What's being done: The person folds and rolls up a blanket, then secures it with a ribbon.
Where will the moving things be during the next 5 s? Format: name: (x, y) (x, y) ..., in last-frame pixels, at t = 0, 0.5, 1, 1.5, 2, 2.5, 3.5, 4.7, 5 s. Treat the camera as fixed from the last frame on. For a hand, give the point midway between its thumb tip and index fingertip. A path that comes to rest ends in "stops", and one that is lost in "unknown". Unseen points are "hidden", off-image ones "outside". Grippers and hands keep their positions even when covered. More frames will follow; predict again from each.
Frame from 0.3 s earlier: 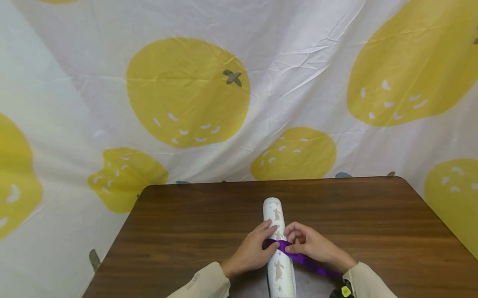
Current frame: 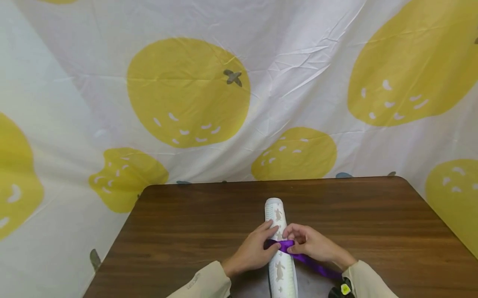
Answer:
right hand: (286, 240) (286, 241) (287, 239) (287, 238) (290, 239) (291, 235) (292, 230) (295, 226) (296, 232)

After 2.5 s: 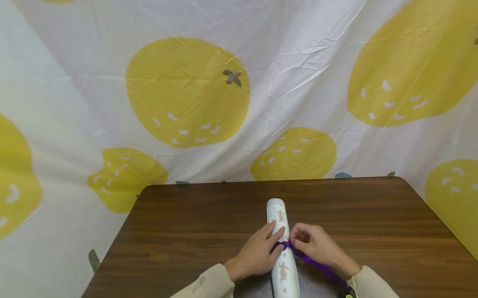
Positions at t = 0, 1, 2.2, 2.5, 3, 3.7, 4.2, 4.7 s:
right hand: (291, 236) (291, 230) (295, 226) (296, 232) (299, 233) (303, 224) stops

